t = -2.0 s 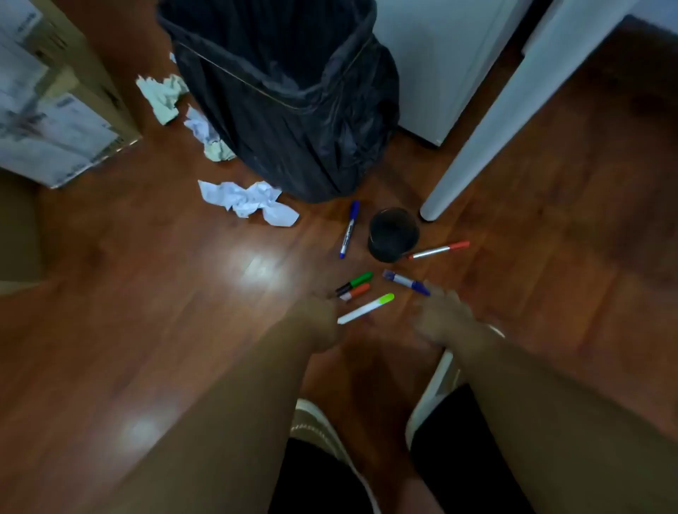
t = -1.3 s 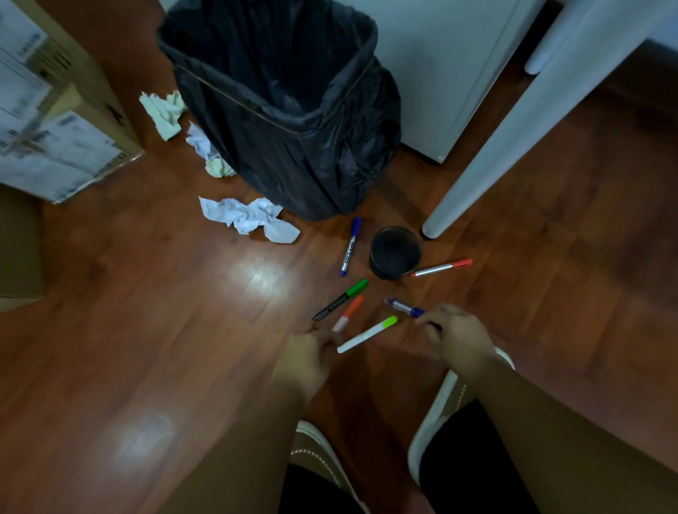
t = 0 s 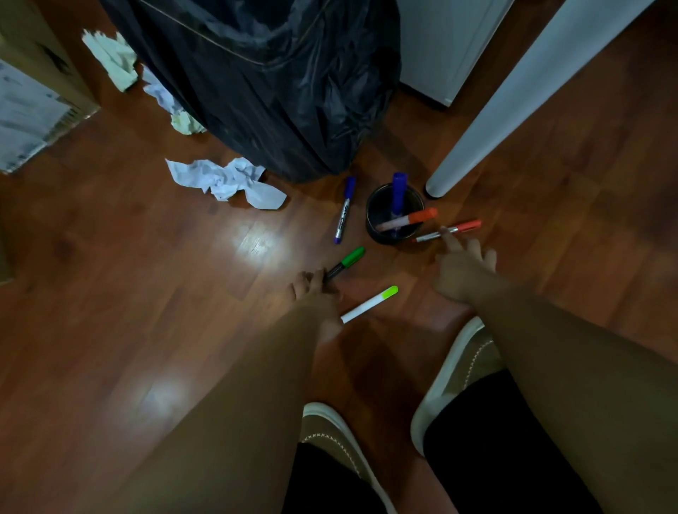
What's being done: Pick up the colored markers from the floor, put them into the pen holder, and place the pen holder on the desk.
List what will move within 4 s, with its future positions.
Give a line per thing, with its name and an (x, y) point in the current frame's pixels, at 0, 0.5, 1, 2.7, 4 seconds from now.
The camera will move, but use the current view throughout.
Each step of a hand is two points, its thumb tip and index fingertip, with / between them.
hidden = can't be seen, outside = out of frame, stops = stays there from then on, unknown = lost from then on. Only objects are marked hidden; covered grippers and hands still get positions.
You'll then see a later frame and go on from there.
green marker: (343, 265) (342, 233) (358, 172) (399, 204) (399, 204)
thin red marker: (448, 231) (440, 275) (453, 264) (399, 213) (399, 213)
slim blue marker: (344, 210) (344, 210) (344, 210) (350, 220) (379, 218)
white highlighter with lime cap: (370, 304) (370, 304) (370, 304) (363, 298) (413, 223)
left hand: (333, 317)/(342, 291) (346, 266)/(341, 251) (389, 189)/(391, 175) (337, 247)/(348, 236) (373, 181)/(385, 195)
right hand: (434, 277)/(433, 267) (438, 285)/(426, 260) (444, 263)/(446, 257) (395, 310)/(382, 290) (426, 232)/(445, 212)

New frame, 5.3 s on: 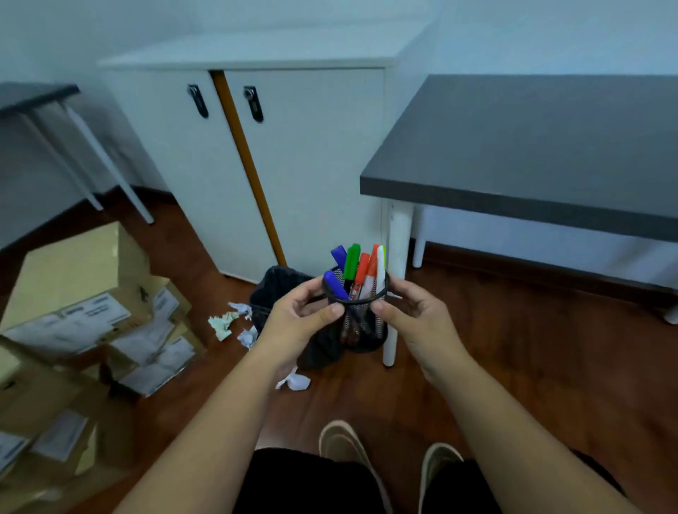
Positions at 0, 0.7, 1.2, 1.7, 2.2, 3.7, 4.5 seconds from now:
orange-capped marker: (371, 276) (464, 111) (516, 84) (498, 62) (485, 46) (466, 29) (480, 16)
thick blue marker: (341, 259) (424, 87) (485, 67) hidden hidden hidden hidden
green marker: (351, 267) (445, 87) (505, 65) (492, 44) (480, 27) (462, 14) (467, 14)
thin red marker: (359, 278) (450, 111) (506, 83) (491, 62) (480, 46) (459, 32) (474, 17)
slim blue marker: (338, 288) (426, 117) (489, 87) (480, 62) (471, 48) (453, 32) (465, 16)
white highlighter with lime cap: (381, 270) (486, 97) (533, 73) (510, 54) (495, 39) (474, 25) (487, 10)
black mesh pen holder: (359, 308) (440, 164) (496, 122) (483, 95) (475, 75) (457, 52) (459, 52)
left hand: (348, 310)/(337, 281) (425, 149)/(420, 115) (487, 119)/(478, 88) (475, 105)/(463, 79) (468, 82)/(454, 63) (435, 77)/(439, 67) (461, 114)/(450, 104)
right hand: (373, 309)/(376, 276) (472, 146)/(462, 113) (513, 114)/(514, 85) (499, 105)/(503, 79) (489, 85)/(491, 68) (472, 77)/(466, 51) (475, 104)/(460, 103)

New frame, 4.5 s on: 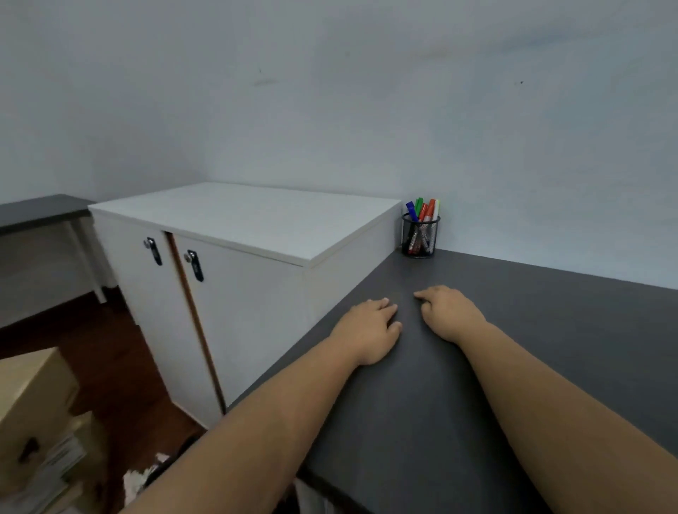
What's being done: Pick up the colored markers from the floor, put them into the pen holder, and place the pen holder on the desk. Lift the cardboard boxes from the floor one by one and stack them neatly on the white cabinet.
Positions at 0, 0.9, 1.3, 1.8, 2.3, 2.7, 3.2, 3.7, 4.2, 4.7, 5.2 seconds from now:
right hand: (425, 303)/(414, 295) outside outside outside outside outside outside outside outside outside outside

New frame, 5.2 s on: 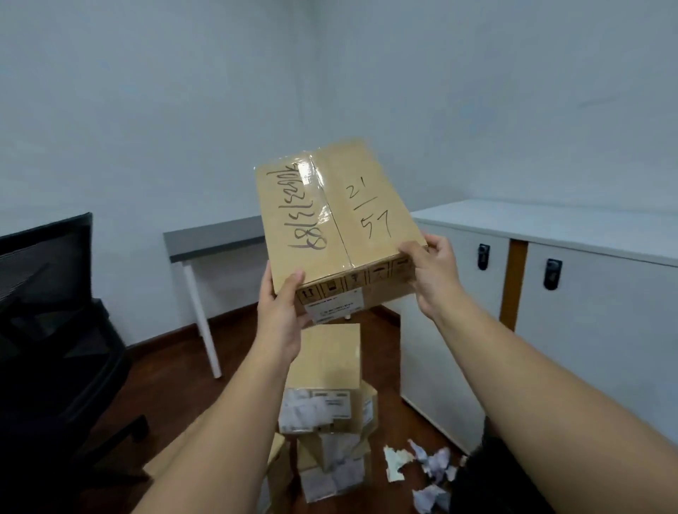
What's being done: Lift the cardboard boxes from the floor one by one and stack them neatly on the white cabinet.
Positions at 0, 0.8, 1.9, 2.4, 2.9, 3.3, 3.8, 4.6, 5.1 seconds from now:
cardboard box marked 21/57: (337, 231) (582, 204) (483, 190) (477, 186) (475, 187) (468, 180) stops
left hand: (301, 274)/(282, 259) (511, 181)/(507, 181) (459, 212)/(451, 199) (465, 210)/(458, 203) (462, 212)/(457, 216) (423, 226)/(420, 226) (278, 361)/(273, 359) (275, 399)/(265, 398) (308, 359)/(290, 357)
right hand: (399, 243)/(414, 236) (651, 202)/outside (510, 173)/(510, 158) (501, 173)/(502, 156) (495, 174)/(500, 152) (469, 224)/(471, 214) (376, 334)/(373, 331) (343, 383)/(360, 378) (361, 363)/(370, 361)

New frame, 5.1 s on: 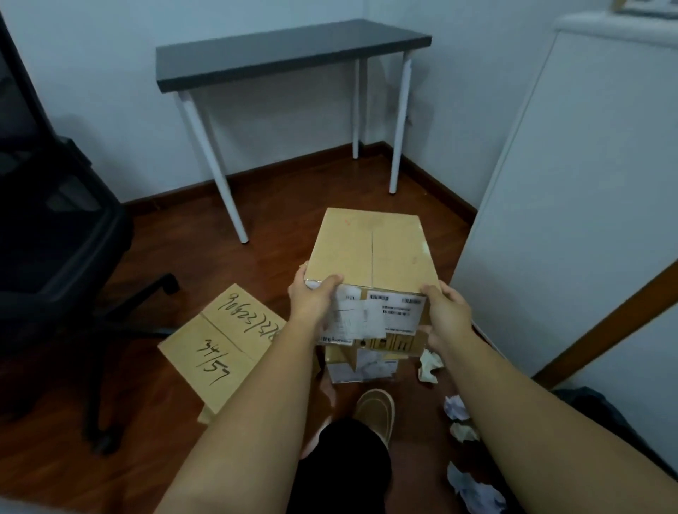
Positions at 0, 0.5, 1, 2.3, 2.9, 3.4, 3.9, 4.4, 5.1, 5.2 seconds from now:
cardboard box with large white labels: (372, 278) (470, 96) outside outside outside outside outside outside outside outside
left hand: (342, 272)/(316, 261) (470, 114)/(403, 84) unknown
right hand: (422, 287)/(433, 282) (652, 118)/(675, 97) unknown

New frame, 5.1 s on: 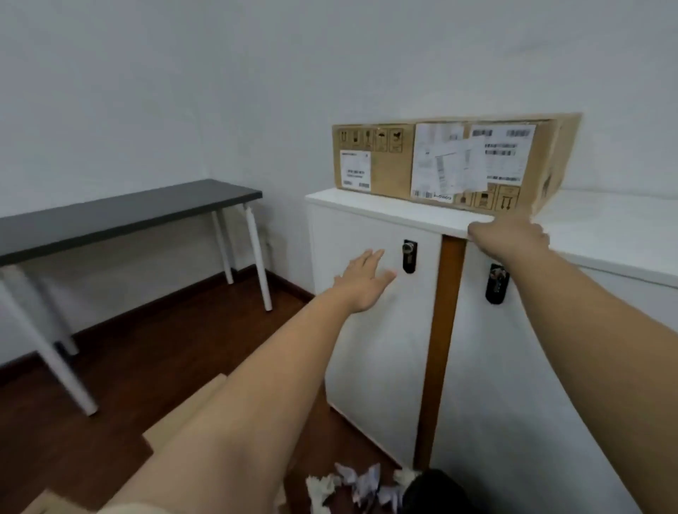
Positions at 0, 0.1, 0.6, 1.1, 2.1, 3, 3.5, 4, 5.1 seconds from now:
cardboard box marked 34/57: (48, 503) (48, 503) (48, 503) (48, 503) outside (149, 297) (413, 157) outside (620, 196)
left hand: (394, 269)/(379, 250) (353, 303)/(337, 285) outside/(103, 513) outside outside (78, 369)/(20, 342) (327, 241)/(265, 188) (652, 224)/(583, 128) (614, 240)/(594, 202)
right hand: (479, 230)/(499, 221) (441, 240)/(453, 228) (238, 466)/(246, 451) outside outside (224, 329)/(240, 302) (515, 243)/(549, 196) outside outside

